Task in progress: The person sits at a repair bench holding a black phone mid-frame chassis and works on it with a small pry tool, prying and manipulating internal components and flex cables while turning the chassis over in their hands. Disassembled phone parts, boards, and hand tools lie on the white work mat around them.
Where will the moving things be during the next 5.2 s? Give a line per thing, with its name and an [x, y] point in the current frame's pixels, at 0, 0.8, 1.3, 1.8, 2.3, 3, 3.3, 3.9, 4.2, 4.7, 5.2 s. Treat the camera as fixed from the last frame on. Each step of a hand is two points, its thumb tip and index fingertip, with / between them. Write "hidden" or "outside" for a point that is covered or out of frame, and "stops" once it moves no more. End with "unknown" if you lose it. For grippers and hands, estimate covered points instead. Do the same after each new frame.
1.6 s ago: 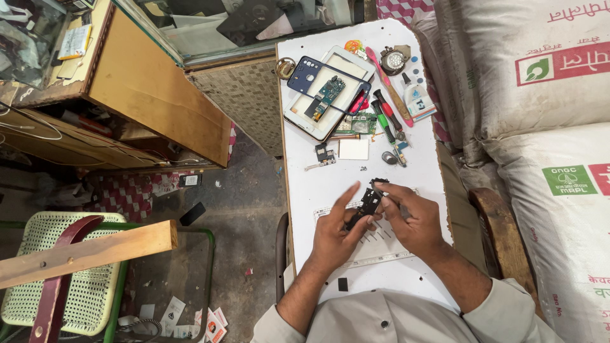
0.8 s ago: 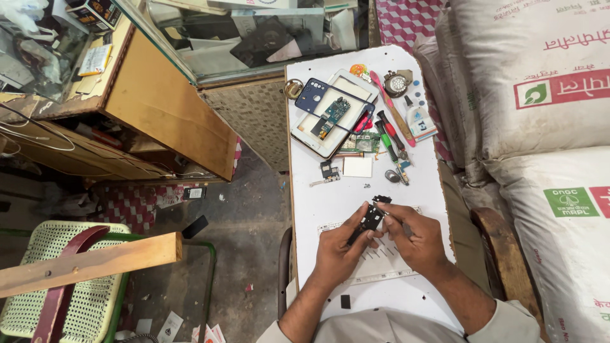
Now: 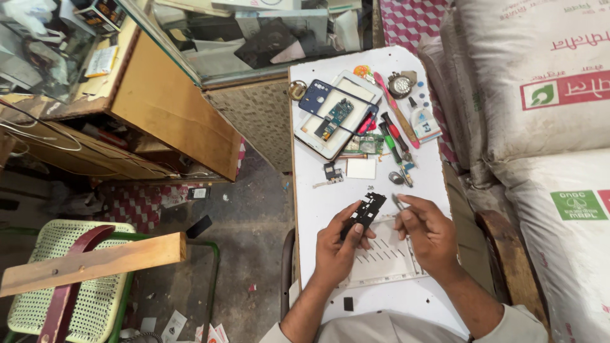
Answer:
black plastic phone chassis part: [364, 213] [366, 204] [379, 196] [377, 199] [376, 215] [369, 225] [372, 228] [372, 232] [372, 223] stops
small metal pry blade: [398, 204] [393, 193] [399, 182] [406, 178] [407, 196] [403, 206] [400, 212] [382, 227] [386, 222] stops
left hand: [361, 226]/[360, 203] [357, 209]/[363, 190] [369, 201]/[371, 192] [365, 202]/[376, 186] [369, 212]/[370, 206] [361, 215]/[366, 213] [365, 222]/[369, 215] [365, 222]/[369, 218] [373, 228]/[374, 214] stops
right hand: [405, 216]/[399, 200] [399, 204]/[395, 183] [404, 192]/[398, 179] [412, 189]/[408, 170] [415, 206]/[408, 192] [414, 214]/[406, 202] [415, 222]/[406, 211] [398, 234]/[389, 223] [400, 228]/[392, 219] [402, 227]/[394, 220] [404, 228]/[396, 222]

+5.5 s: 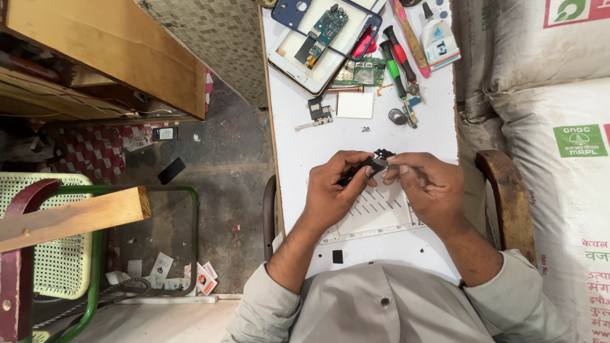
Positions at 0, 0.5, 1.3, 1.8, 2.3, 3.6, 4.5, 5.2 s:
black plastic phone chassis part: [364, 166] [365, 167] [363, 169] [363, 168] [365, 169] [367, 171] [365, 164] [362, 150]
small metal pry blade: [383, 164] [384, 165] [381, 167] [382, 168] [384, 170] [386, 171] [384, 163] [379, 145]
left hand: [369, 168]/[369, 157] [369, 169]/[369, 158] [371, 170]/[369, 161] [370, 170]/[367, 161] [371, 171]/[370, 162] [372, 172]/[372, 162] [371, 165]/[370, 158] [370, 151]/[369, 143]
right hand: [401, 168]/[392, 161] [401, 168]/[393, 162] [392, 173]/[389, 162] [389, 172]/[388, 166] [394, 172]/[390, 167] [393, 174]/[391, 167] [392, 166]/[388, 161] [388, 148]/[382, 146]

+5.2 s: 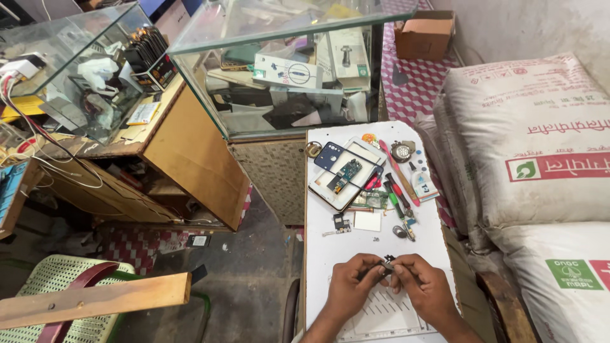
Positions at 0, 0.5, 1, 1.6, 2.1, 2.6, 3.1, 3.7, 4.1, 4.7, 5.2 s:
black plastic phone chassis part: [375, 269] [375, 273] [376, 278] [377, 281] [377, 281] [378, 280] [376, 275] [378, 271] stops
small metal pry blade: [389, 267] [397, 271] [389, 279] [391, 278] [392, 277] [389, 280] [391, 277] [395, 275] [395, 274] [391, 283] [415, 267]
left hand: [381, 270]/[381, 263] [378, 277]/[376, 268] [380, 281]/[376, 269] [382, 283]/[376, 274] [381, 282]/[376, 274] [382, 282]/[376, 274] [383, 280]/[379, 261] [385, 289]/[374, 257] [383, 286]/[376, 255] stops
right hand: [397, 270]/[392, 268] [407, 276]/[402, 272] [398, 283]/[394, 279] [399, 281]/[395, 278] [399, 282]/[395, 279] [396, 283]/[392, 278] [396, 281]/[389, 263] [402, 277]/[395, 259] [401, 280]/[402, 274] [394, 286]/[396, 282] [418, 275]/[421, 264]

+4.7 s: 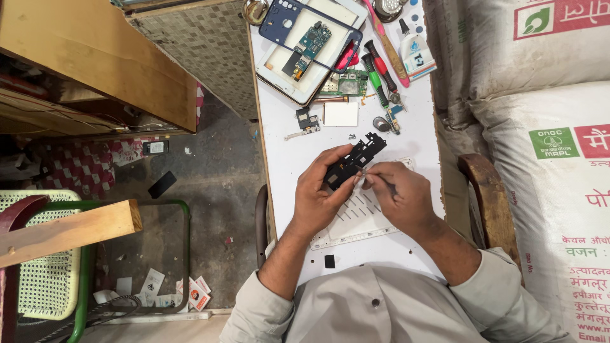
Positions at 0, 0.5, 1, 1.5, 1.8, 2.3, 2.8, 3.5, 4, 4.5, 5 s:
black plastic phone chassis part: [354, 162] [353, 161] [353, 168] [340, 171] [336, 168] [333, 166] stops
small metal pry blade: [367, 173] [395, 154] [386, 163] [374, 171] [380, 184] [365, 174] stops
left hand: [358, 177]/[349, 146] [356, 176]/[345, 148] [352, 177]/[347, 160] [345, 176]/[323, 150] [347, 176]/[343, 165] [342, 173]/[340, 165] [341, 174]/[339, 169] stops
right hand: [371, 176]/[373, 171] [399, 163]/[404, 149] [395, 164]/[399, 158] [376, 176]/[379, 169] [369, 181]/[372, 175] [369, 178]/[371, 172] [365, 181]/[368, 177] stops

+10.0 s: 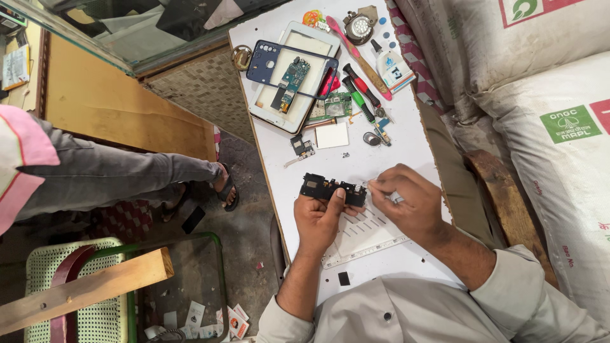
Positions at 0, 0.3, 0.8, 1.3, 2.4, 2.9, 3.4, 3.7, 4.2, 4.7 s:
small metal pry blade: [369, 185] [364, 188] [365, 187] [366, 188] [365, 185] [364, 193] [371, 185] [399, 165] [442, 134] [433, 148]
left hand: [342, 189]/[349, 197] [341, 188]/[349, 196] [342, 188]/[351, 196] [344, 188]/[351, 194] [344, 188]/[348, 195] [344, 190]/[343, 189] [343, 188]/[342, 188] [340, 187]/[342, 187] stops
right hand: [371, 188]/[378, 186] [369, 194]/[374, 191] [369, 190]/[376, 188] [369, 196]/[374, 189] [370, 189]/[374, 183] [370, 192]/[369, 188] [377, 185]/[376, 184] [436, 150]/[438, 145] [445, 128]/[448, 127] [431, 159]/[427, 147]

